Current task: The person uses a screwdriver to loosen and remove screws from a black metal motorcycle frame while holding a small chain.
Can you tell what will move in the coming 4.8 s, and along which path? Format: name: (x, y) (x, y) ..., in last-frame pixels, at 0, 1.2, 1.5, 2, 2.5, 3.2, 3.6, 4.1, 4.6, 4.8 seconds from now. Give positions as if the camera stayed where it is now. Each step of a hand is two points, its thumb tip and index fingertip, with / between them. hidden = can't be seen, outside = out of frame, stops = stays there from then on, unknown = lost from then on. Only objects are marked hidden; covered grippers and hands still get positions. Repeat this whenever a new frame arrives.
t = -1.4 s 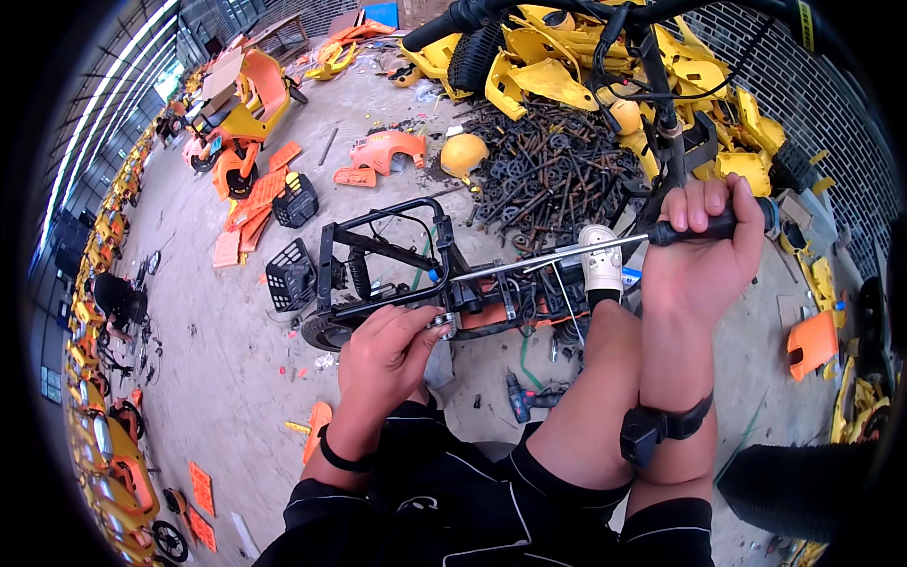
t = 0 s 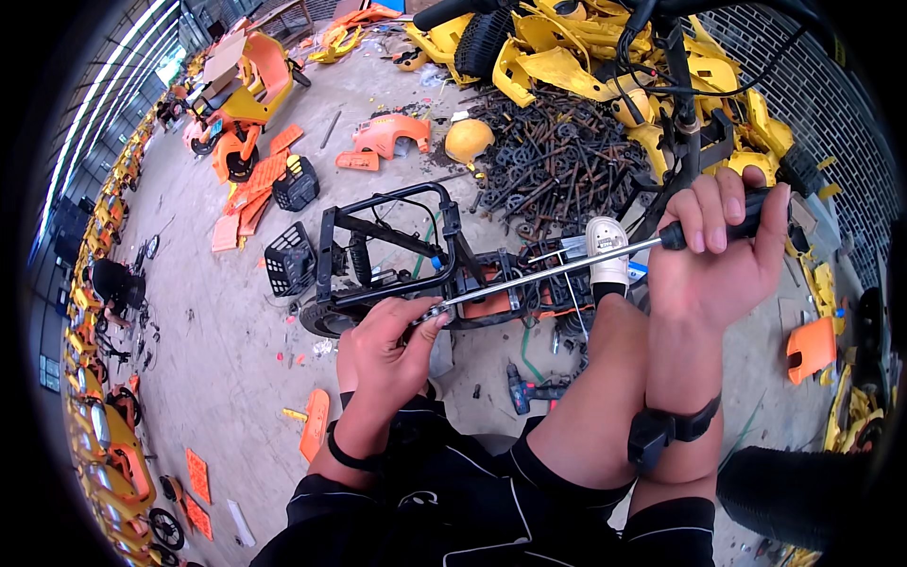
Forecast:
long screwdriver with black handle: (631, 249) (631, 285) (628, 273) (625, 264) (651, 248) (641, 279) (637, 285) (630, 293) (618, 298) (615, 292)
small metal chain: (429, 315) (457, 327) (465, 321) (475, 314) (465, 318) (466, 324) (471, 325) (475, 327) stops
left hand: (443, 315)/(436, 302) (472, 335)/(469, 320) (476, 327)/(471, 316) (479, 319)/(475, 309) (470, 321)/(467, 312) (473, 330)/(470, 318) (475, 331)/(473, 320) (480, 334)/(476, 322) stops
right hand: (784, 194)/(757, 176) (751, 242)/(762, 203) (727, 204)/(727, 165) (711, 182)/(706, 156) (759, 210)/(752, 167) (770, 264)/(762, 197) (758, 288)/(759, 206) (753, 301)/(757, 216) (735, 314)/(745, 236) (725, 271)/(727, 212)

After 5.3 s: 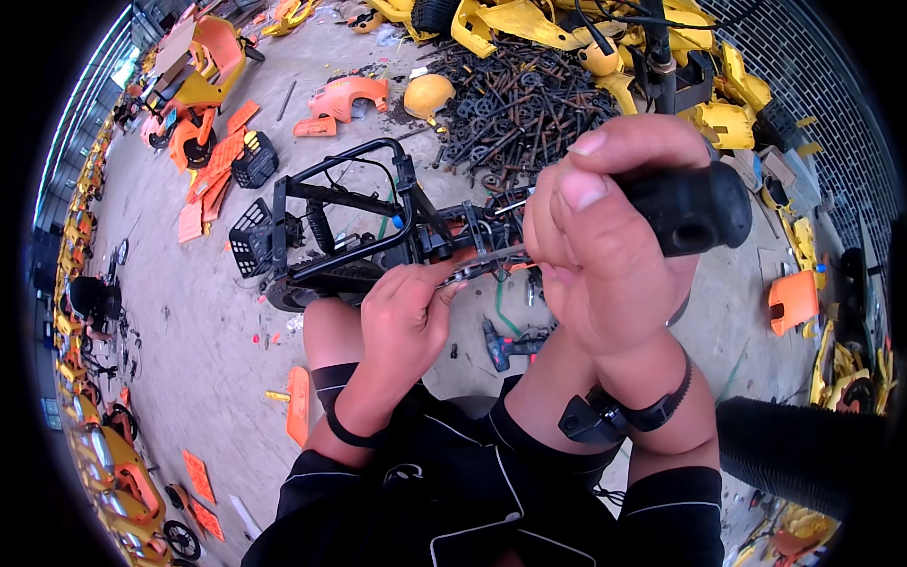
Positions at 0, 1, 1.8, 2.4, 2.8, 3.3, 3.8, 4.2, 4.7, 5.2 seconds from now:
long screwdriver with black handle: (624, 220) (525, 201) (416, 153) (407, 154) (393, 151) (393, 137) (373, 140) (374, 139) (357, 146) (356, 156)
small metal chain: (461, 275) (407, 224) (409, 230) stops
left hand: (451, 282)/(446, 272) (404, 229)/(398, 222) (405, 241)/(397, 232) (406, 243)/(398, 230) (407, 243)/(397, 230) (405, 243)/(398, 231) (403, 242)/(397, 229) (404, 242)/(398, 228) (404, 242)/(391, 238) (403, 240)/(391, 238)
right hand: (608, 183)/(624, 132) (589, 173)/(614, 148) (443, 27)/(411, 9) (411, 45)/(416, 30) (376, 36)/(409, 54) (385, 30)/(383, 38) (367, 35)/(348, 34) (367, 34)/(349, 30) (356, 67)/(324, 47) (349, 74)/(351, 64)

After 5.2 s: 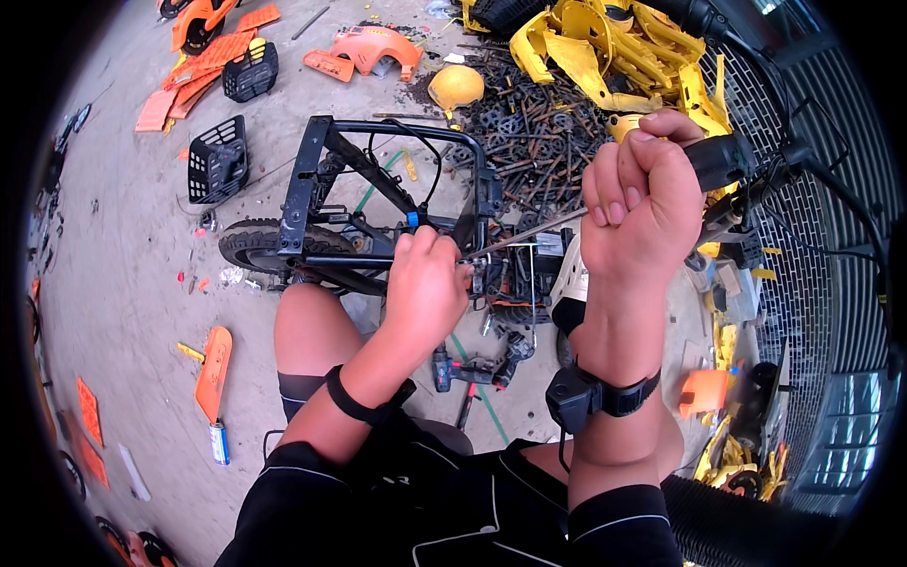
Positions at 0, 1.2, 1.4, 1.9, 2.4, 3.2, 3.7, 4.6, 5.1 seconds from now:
long screwdriver with black handle: (578, 214) (601, 255) (762, 320) (639, 328) (695, 329) (686, 378) (672, 380) (639, 505) (484, 381)
small metal chain: (468, 264) (474, 261) (471, 262) (564, 326) (607, 384) (583, 453) (570, 465) (552, 533) (470, 415)
left hand: (462, 269)/(453, 263) (464, 269)/(455, 261) (464, 270)/(457, 259) (531, 326)/(542, 327) (573, 397)/(594, 360) (551, 454)/(572, 425) (520, 475)/(560, 460) (494, 519)/(558, 523) (462, 407)/(470, 396)
right hand: (647, 132)/(649, 120) (672, 172)/(689, 158) (856, 266)/(862, 244) (612, 348)/(602, 319) (658, 383)/(636, 329) (623, 466)/(624, 412) (601, 461)/(600, 417) (595, 512)/(617, 525) (502, 404)/(502, 381)

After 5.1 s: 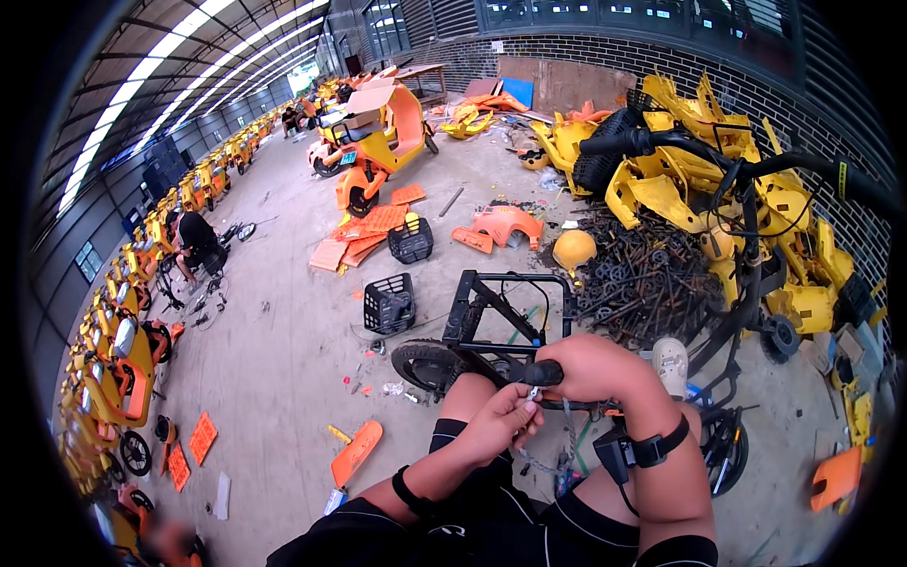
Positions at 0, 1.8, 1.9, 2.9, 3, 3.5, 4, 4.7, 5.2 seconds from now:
long screwdriver with black handle: (540, 373) (730, 376) (730, 374) (618, 320) (621, 318) (626, 314) (727, 348) (731, 366) (734, 372)
small metal chain: (536, 404) (559, 371) (558, 370) (555, 350) (553, 350) (553, 352) (548, 356) (559, 363) (565, 362)
left hand: (533, 403)/(540, 399) (556, 359)/(571, 360) (555, 359)/(571, 360) (545, 350)/(568, 340) (539, 350)/(566, 338) (552, 355)/(565, 327) (539, 348)/(553, 325) (545, 354)/(560, 334) (550, 356)/(564, 337)
right hand: (551, 389)/(551, 376) (745, 440)/(712, 417) (750, 430)/(718, 409) (604, 332)/(603, 312) (607, 329)/(605, 308) (613, 314)/(616, 295) (826, 325)/(814, 286) (835, 365)/(816, 341) (842, 387)/(819, 354)

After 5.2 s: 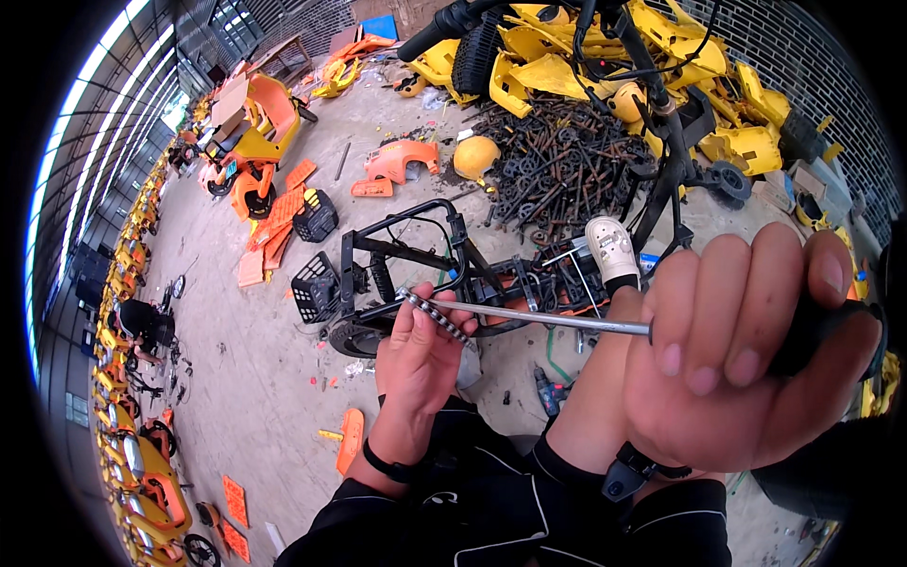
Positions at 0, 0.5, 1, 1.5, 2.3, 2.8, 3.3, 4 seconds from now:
long screwdriver with black handle: (631, 329) (634, 336) (648, 346) (636, 338) (615, 349) (615, 352) (609, 351) (537, 349)
left hand: (413, 315)/(425, 285) (418, 310)/(427, 277) (417, 305)/(428, 276) (414, 306)/(427, 282) (413, 303)/(424, 293) (411, 308)/(419, 294) (411, 305)/(419, 291) (425, 297)/(445, 284)
right hand: (874, 342)/(831, 282) (873, 363)/(833, 286) (874, 391)/(838, 308) (870, 396)/(833, 304) (856, 412)/(818, 325) (848, 418)/(818, 333) (846, 422)/(810, 334) (647, 517)/(730, 419)

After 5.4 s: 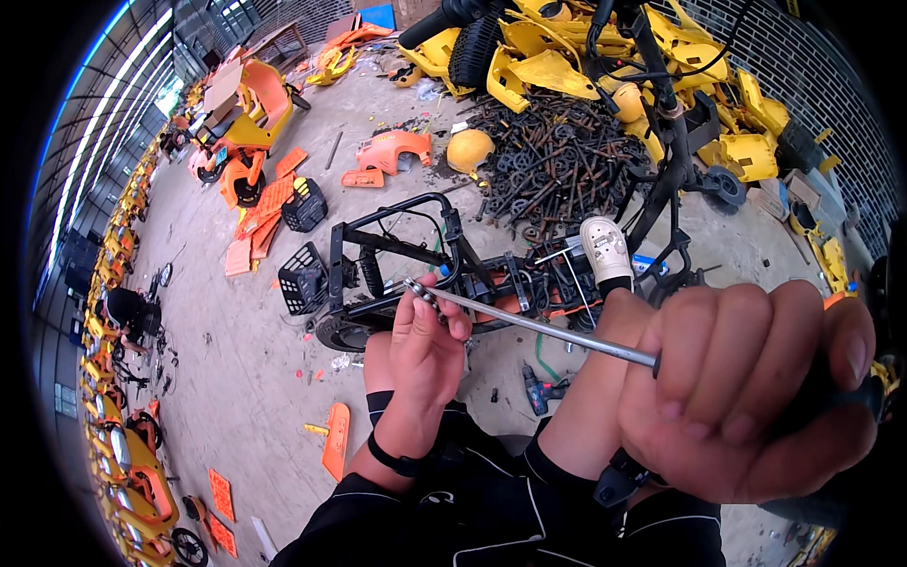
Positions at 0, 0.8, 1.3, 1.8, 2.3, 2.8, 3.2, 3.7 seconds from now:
long screwdriver with black handle: (635, 356) (614, 359) (602, 360) (611, 327) (660, 356) (618, 450) (722, 389) (710, 408)
small metal chain: (427, 296) (435, 297) (454, 302) (437, 297) (445, 303) (464, 314) (462, 330) (481, 344)
left hand: (414, 302)/(428, 273) (423, 301)/(439, 276) (442, 300)/(460, 284) (433, 303)/(447, 281) (444, 308)/(460, 291) (452, 307)/(476, 301) (456, 311)/(481, 309) (471, 306)/(497, 314)
right hand: (855, 446)/(848, 346) (842, 444)/(827, 349) (766, 511)/(751, 404) (815, 345)/(751, 297) (670, 503)/(679, 426) (567, 559)/(597, 511) (662, 542)/(664, 457) (680, 524)/(682, 473)

